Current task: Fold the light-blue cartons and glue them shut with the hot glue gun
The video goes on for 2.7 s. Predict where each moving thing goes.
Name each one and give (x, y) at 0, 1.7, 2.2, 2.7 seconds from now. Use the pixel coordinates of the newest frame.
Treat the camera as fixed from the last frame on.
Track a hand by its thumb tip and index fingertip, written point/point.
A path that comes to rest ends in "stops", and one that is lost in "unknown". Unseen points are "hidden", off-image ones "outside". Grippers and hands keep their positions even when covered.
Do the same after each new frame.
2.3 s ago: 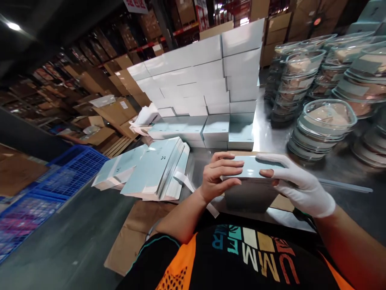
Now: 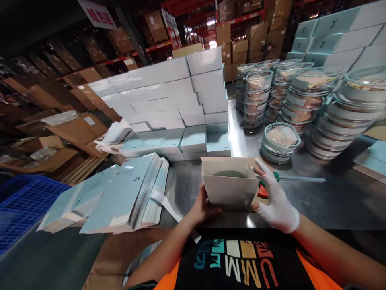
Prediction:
light-blue carton: (229, 185) (220, 188) (218, 185) (218, 188)
green hot glue gun: (270, 180) hidden (249, 179) (269, 181)
left hand: (221, 211)/(211, 185) (211, 182)/(206, 173) (222, 188)/(214, 176) (205, 181)/(202, 172)

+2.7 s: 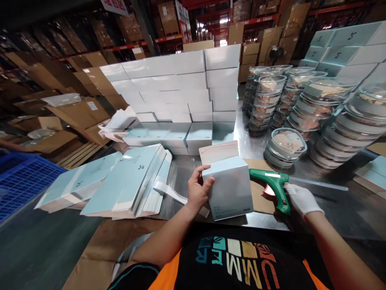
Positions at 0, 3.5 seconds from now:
light-blue carton: (228, 184) (224, 126)
light-blue carton: (124, 180) (241, 169)
green hot glue gun: (273, 184) (302, 191)
right hand: (282, 175)/(280, 188) (258, 173)/(240, 148)

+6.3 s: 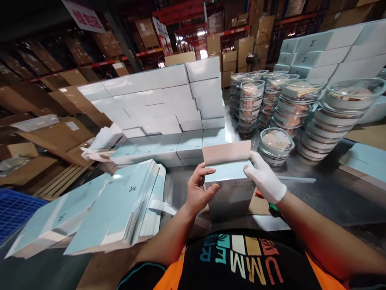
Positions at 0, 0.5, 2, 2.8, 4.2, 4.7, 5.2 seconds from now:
light-blue carton: (228, 179) (224, 188) (255, 138) (235, 195) (212, 185) (221, 190) (219, 188)
green hot glue gun: (268, 203) (268, 203) (268, 203) hidden (291, 171) (248, 179) (264, 183)
round glass container with lid: (277, 142) (277, 142) (298, 132) (229, 184) hidden hidden hidden
left hand: (218, 185)/(212, 172) (216, 194)/(217, 182) (241, 163)/(242, 157) unknown
right hand: (237, 162)/(232, 150) (241, 187)/(232, 178) (313, 132)/(307, 130) (249, 200)/(259, 162) (267, 183)/(268, 174) (244, 187)/(246, 188) (270, 171)/(270, 183)

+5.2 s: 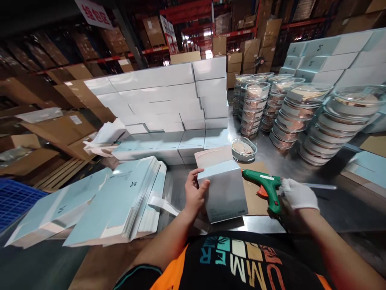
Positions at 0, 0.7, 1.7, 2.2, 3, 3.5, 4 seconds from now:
light-blue carton: (222, 187) (222, 188) (141, 126) (131, 133) (122, 140) stops
light-blue carton: (112, 201) (112, 201) (112, 201) (112, 201) (93, 192) (206, 199) (223, 184)
left hand: (209, 178)/(202, 171) (212, 189)/(205, 176) (125, 138)/(128, 142) unknown
right hand: (273, 173)/(272, 185) (233, 193)/(232, 176) (228, 196)/(225, 182) (227, 198)/(223, 192) (227, 197)/(224, 195) (240, 173)/(225, 149) (253, 191)/(231, 160)

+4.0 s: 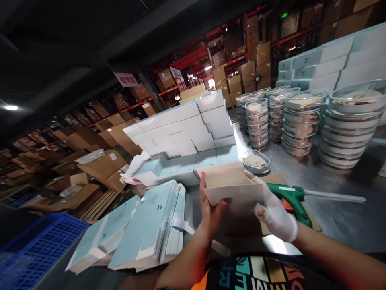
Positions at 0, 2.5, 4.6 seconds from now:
light-blue carton: (232, 197) (242, 201) (242, 210)
round glass container with lid: (256, 162) (256, 162) (244, 206)
left hand: (224, 199)/(207, 176) (227, 198)/(222, 185) (238, 227)/(221, 199)
right hand: (257, 200)/(239, 175) (259, 176)/(252, 168) (261, 219)/(258, 188)

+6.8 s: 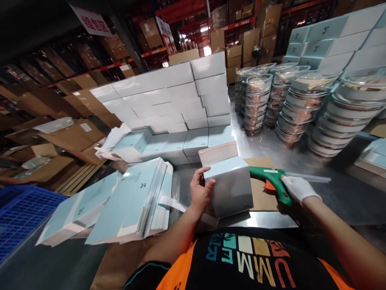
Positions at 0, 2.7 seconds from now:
light-blue carton: (228, 184) (146, 140)
left hand: (214, 178)/(209, 169) (126, 185)/(106, 187)
right hand: (274, 171)/(279, 181) (232, 194)/(229, 185)

